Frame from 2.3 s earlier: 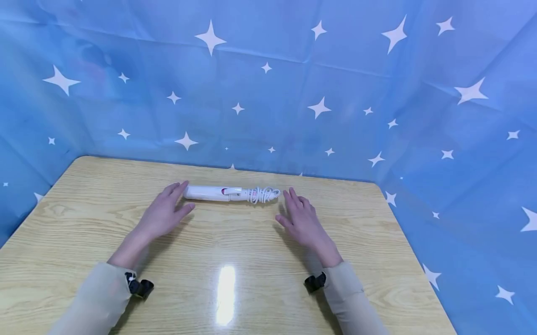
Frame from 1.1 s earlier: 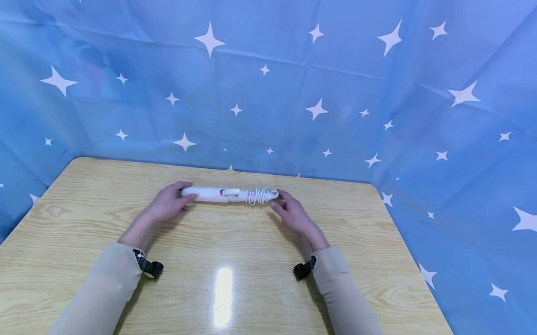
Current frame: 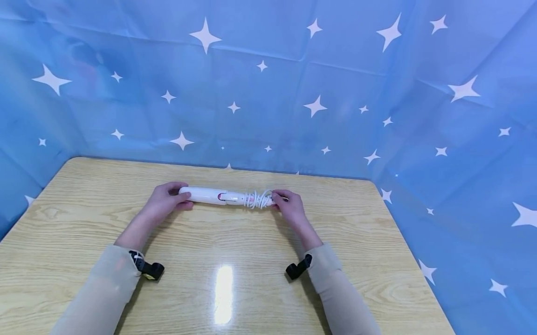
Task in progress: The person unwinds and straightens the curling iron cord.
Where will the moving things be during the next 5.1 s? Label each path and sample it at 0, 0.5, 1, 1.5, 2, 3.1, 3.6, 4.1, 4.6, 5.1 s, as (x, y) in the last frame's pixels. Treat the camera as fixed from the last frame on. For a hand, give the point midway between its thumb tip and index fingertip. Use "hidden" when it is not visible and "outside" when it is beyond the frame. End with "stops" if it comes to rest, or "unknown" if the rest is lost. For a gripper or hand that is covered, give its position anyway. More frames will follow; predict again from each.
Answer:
left hand: (194, 190) (197, 194) (204, 195) (210, 194) (209, 191) (202, 190) (202, 192) (199, 194) stops
right hand: (280, 193) (284, 197) (294, 194) (301, 194) (301, 196) (296, 202) (297, 200) (301, 196) (290, 200) (288, 196)

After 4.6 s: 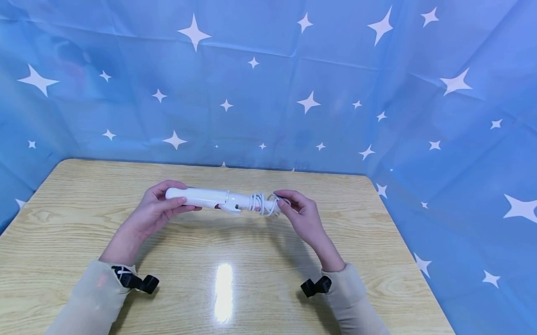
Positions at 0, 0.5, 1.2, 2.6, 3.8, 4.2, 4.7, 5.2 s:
white curling iron with cord: (225, 200) (224, 201) (220, 200) (213, 199) (216, 206) (215, 205) (211, 201) (203, 196)
left hand: (192, 195) (189, 196) (183, 195) (175, 195) (177, 199) (176, 199) (172, 197) (163, 195)
right hand: (284, 197) (282, 193) (294, 196) (302, 196) (283, 204) (284, 207) (296, 203) (310, 202)

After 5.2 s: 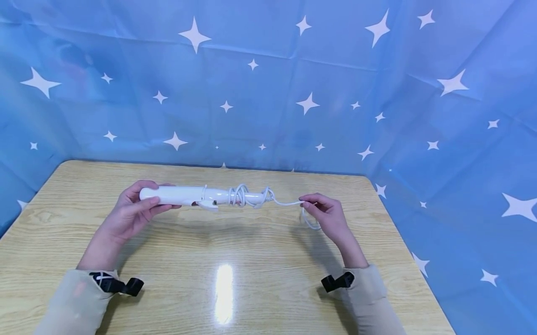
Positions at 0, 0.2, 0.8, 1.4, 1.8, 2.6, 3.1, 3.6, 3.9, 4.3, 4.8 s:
white curling iron with cord: (204, 196) (204, 196) (209, 206) (216, 211) (212, 208) (203, 201) (209, 208) (211, 211) stops
left hand: (164, 195) (164, 195) (171, 201) (179, 205) (174, 203) (163, 199) (170, 203) (172, 205) stops
right hand: (309, 202) (307, 204) (293, 205) (277, 208) (283, 208) (306, 207) (290, 207) (280, 211) (277, 210) (272, 212) (273, 214)

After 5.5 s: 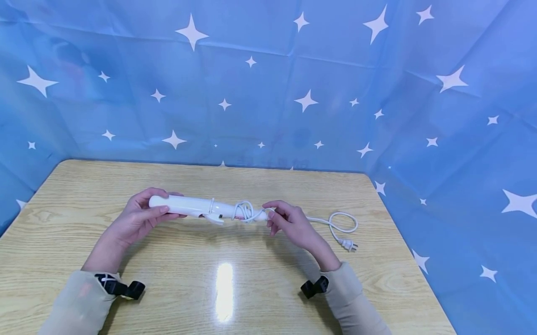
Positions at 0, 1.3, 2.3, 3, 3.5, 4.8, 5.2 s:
white curling iron with cord: (211, 208) (210, 211) (203, 207) (203, 204) (207, 199) (196, 202) (195, 203)
left hand: (173, 203) (171, 206) (164, 204) (165, 203) (168, 199) (156, 199) (155, 200)
right hand: (273, 211) (273, 211) (284, 220) (286, 219) (277, 220) (286, 217) (289, 216)

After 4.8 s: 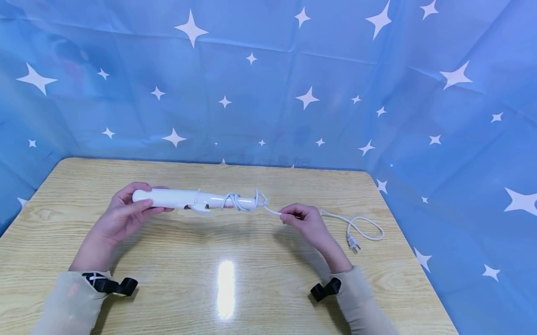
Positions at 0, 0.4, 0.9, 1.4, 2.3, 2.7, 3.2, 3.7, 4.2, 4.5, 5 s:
white curling iron with cord: (196, 200) (195, 201) (197, 204) (199, 209) (208, 217) (206, 216) (200, 212) (193, 209) (185, 205) (182, 203) (189, 208)
left hand: (156, 198) (155, 198) (157, 200) (160, 204) (170, 209) (168, 209) (160, 207) (153, 206) (144, 203) (142, 201) (148, 204)
right hand: (287, 216) (289, 215) (287, 214) (280, 214) (272, 209) (269, 211) (276, 210) (290, 205) (292, 207) (294, 208) (293, 200)

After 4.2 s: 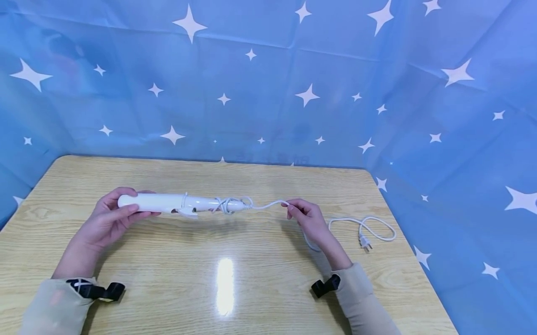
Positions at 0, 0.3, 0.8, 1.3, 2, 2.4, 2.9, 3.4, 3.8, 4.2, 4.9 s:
white curling iron with cord: (184, 204) (181, 202) (188, 207) (194, 208) (193, 209) (189, 209) (165, 198) (171, 199) (176, 201) (178, 205) (177, 206)
left hand: (143, 202) (140, 200) (146, 203) (153, 205) (152, 205) (148, 206) (121, 199) (127, 200) (132, 201) stops
right hand: (292, 206) (294, 207) (292, 198) (280, 202) (271, 215) (284, 210) (311, 203) (304, 201) (291, 195) (269, 189) (260, 208)

